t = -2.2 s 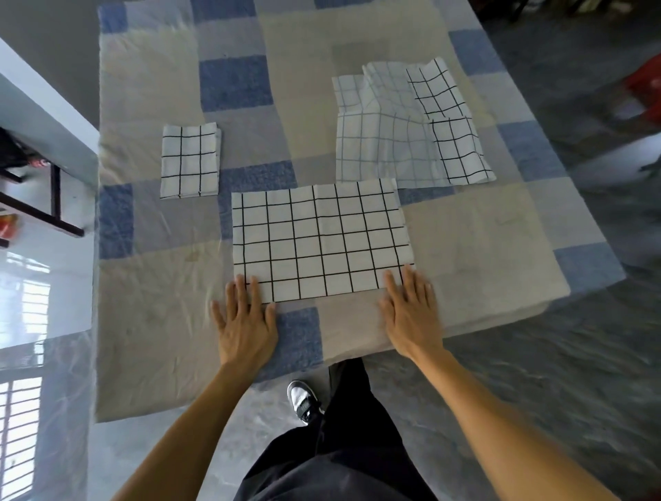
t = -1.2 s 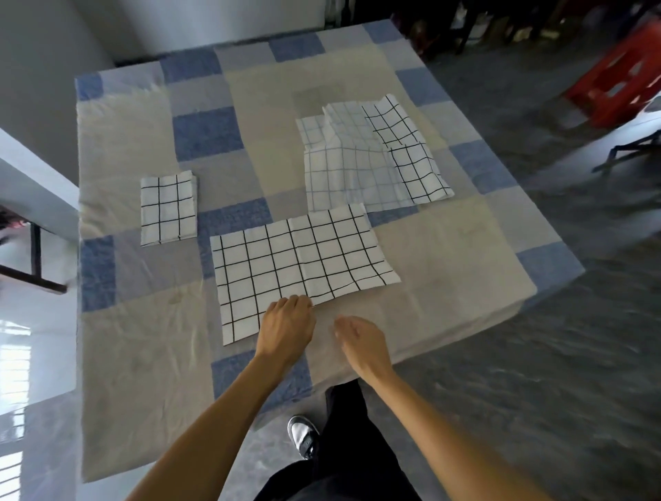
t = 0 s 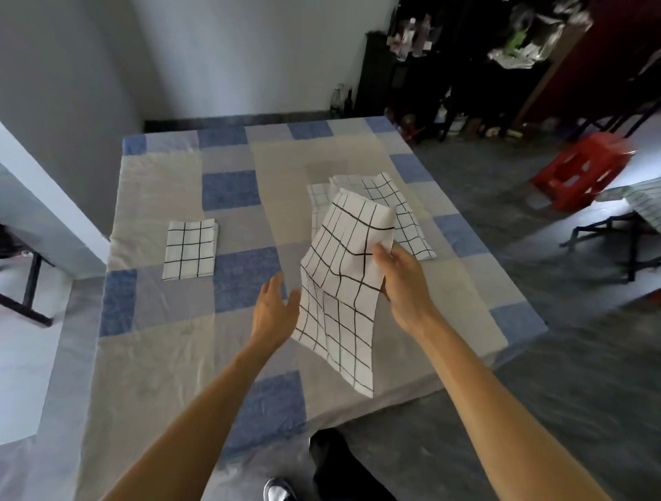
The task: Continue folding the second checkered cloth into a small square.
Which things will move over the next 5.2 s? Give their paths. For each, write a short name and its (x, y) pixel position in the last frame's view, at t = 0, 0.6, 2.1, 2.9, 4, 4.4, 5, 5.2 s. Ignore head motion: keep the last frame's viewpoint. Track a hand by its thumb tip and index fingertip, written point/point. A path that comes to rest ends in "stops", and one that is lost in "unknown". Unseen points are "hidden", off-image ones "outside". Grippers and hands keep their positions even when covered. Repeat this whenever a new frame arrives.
white checkered cloth: (342, 287) (351, 301) (286, 315) (307, 293) (283, 297) (284, 310) (289, 303) (290, 292)
left hand: (297, 287)/(284, 272) (305, 254)/(299, 241) (215, 311)/(209, 306) (265, 279)/(270, 280) (263, 274)/(263, 271) (243, 317)/(245, 320) (276, 286)/(270, 274) (261, 287)/(256, 300)
right hand: (370, 242)/(358, 246) (394, 270)/(389, 273) (336, 285)/(336, 290) (300, 237)/(302, 243) (264, 261)/(266, 259) (279, 250)/(285, 247) (271, 261)/(276, 255) (280, 241)/(287, 234)

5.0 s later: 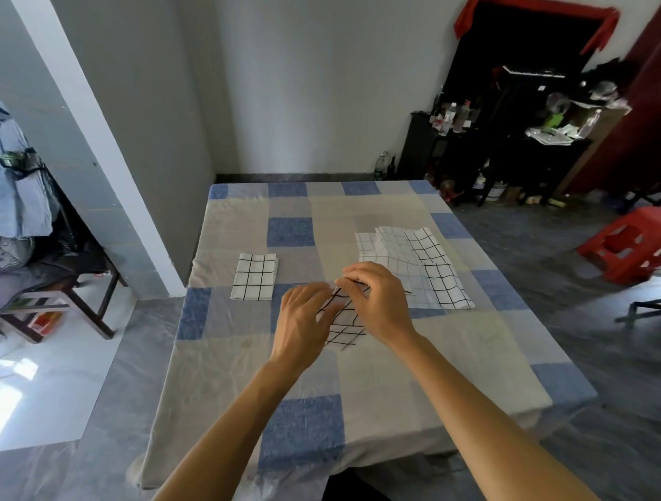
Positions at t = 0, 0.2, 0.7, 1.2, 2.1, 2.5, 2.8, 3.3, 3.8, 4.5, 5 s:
white checkered cloth: (344, 322) (345, 313) (332, 318) (327, 330) (323, 313) (325, 311) (339, 324) (337, 314) (326, 293) (301, 230) (304, 277)
left hand: (340, 302)/(334, 293) (326, 303)/(320, 314) (320, 296)/(314, 314) (321, 294)/(323, 293) (311, 271)/(314, 272) (310, 269)/(313, 270) (341, 288)/(344, 290) (315, 287)/(315, 285) (312, 266)/(312, 259) (289, 221)/(285, 221) (304, 302)/(300, 294)
right hand: (340, 280)/(343, 277) (349, 265)/(353, 262) (346, 281)/(347, 274) (333, 301)/(331, 299) (340, 295)/(352, 312) (367, 315)/(369, 327) (345, 302)/(343, 296) (354, 282)/(351, 282) (351, 267)/(350, 267) (325, 217)/(327, 219) (337, 283)/(327, 279)

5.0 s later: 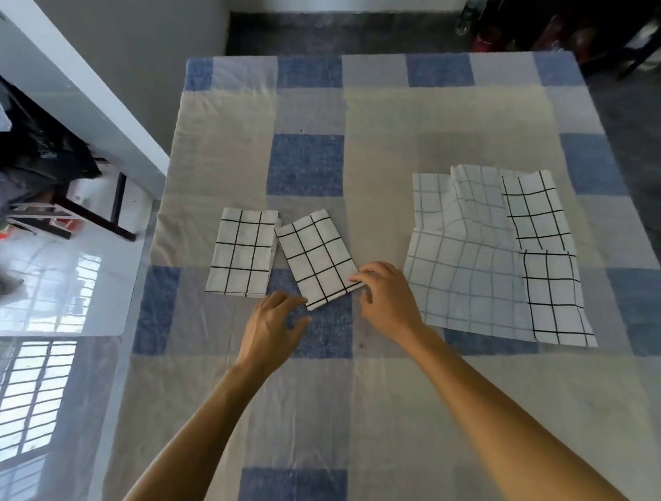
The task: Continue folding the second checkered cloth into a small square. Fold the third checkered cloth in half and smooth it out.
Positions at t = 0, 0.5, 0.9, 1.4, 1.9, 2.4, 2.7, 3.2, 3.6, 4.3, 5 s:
white checkered cloth: (493, 256) (493, 256) (493, 256) (493, 256) (499, 251) (527, 384) (468, 424) (431, 403) (459, 449) (435, 484) (325, 379)
left hand: (310, 319)/(305, 301) (387, 313)/(386, 296) (452, 326)/(455, 299) (463, 342)/(464, 320) (505, 323)/(508, 284) (538, 373)/(542, 358) (494, 377)/(482, 385) (428, 374)/(403, 326) (559, 386)/(515, 244) (532, 302)/(515, 329) outside
right hand: (367, 289)/(351, 277) (450, 327)/(445, 310) (521, 321)/(526, 303) (510, 301)/(520, 295) (544, 299)/(539, 298) (617, 344)/(603, 322) outside/(550, 410) (568, 437)/(557, 422) (602, 438)/(624, 421) outside/(548, 363) (509, 202)/(614, 217)

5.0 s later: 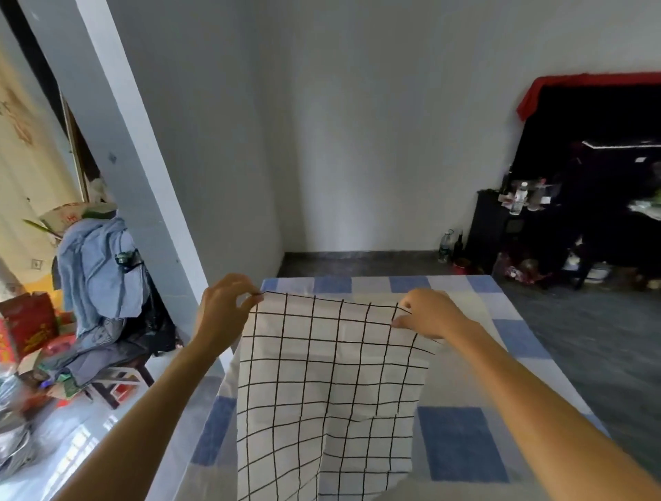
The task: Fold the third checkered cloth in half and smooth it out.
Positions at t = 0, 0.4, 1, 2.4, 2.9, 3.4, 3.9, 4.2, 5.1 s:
white checkered cloth: (328, 398) (366, 331) (379, 390) (385, 480) (379, 482) (379, 482) (384, 483) (383, 483) (379, 484)
left hand: (259, 296)/(258, 296) (290, 248)/(291, 250) (290, 430)/(287, 410) (323, 408)/(320, 414) (292, 428)/(293, 430) outside outside outside outside
right hand: (388, 320)/(413, 322) (442, 254)/(449, 262) (489, 456)/(485, 450) (468, 455)/(476, 473) (456, 457)/(464, 452) outside outside outside outside

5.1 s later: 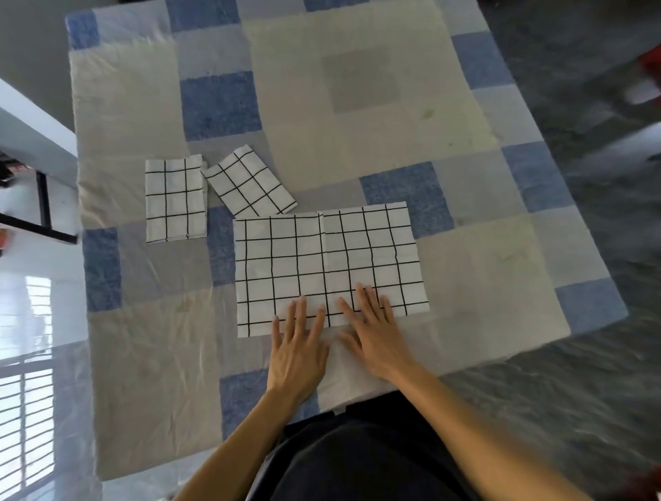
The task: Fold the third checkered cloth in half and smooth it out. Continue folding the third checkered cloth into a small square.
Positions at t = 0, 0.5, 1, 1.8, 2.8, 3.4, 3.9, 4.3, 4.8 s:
white checkered cloth: (326, 269) (326, 269) (326, 269) (326, 269) (326, 269) (331, 275) (362, 274) (368, 267) (346, 266)
left hand: (326, 341)/(317, 307) (340, 342)/(331, 307) (331, 329)/(307, 295) (304, 270)/(285, 244) (311, 326)/(318, 322) (338, 323)/(337, 326) (346, 247)/(345, 211) (355, 230)/(351, 224) (328, 236)/(317, 214)
right hand: (341, 329)/(341, 294) (346, 326)/(347, 294) (371, 311)/(373, 284) (318, 266)/(318, 240) (340, 328)/(342, 307) (363, 300)/(351, 283) (405, 229)/(381, 224) (462, 222)/(443, 193) (385, 217)/(381, 219)

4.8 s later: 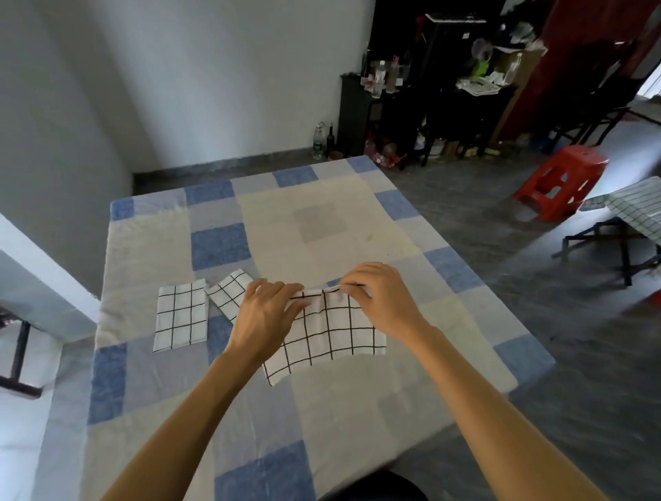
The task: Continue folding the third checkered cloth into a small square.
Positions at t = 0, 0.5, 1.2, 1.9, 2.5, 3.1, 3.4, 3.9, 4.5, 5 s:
white checkered cloth: (322, 331) (314, 310) (331, 312) (323, 306) (320, 302) (329, 307) (333, 301) (325, 325) (324, 312) (315, 299)
left hand: (307, 298)/(299, 290) (282, 296)/(277, 298) (315, 286)/(311, 290) (292, 280)/(289, 285) (273, 281)/(269, 285) (311, 286)/(310, 288) (311, 280)/(309, 291) (322, 281)/(325, 276) (317, 275)/(318, 276) (293, 258)/(297, 261)
right hand: (340, 284)/(339, 287) (348, 277)/(347, 279) (344, 280)/(344, 282) (343, 275)/(348, 279) (369, 276)/(373, 282) (346, 271)/(352, 273) (364, 254)/(367, 251) (329, 283)/(331, 275) (325, 281)/(330, 286) (347, 287)/(367, 304)

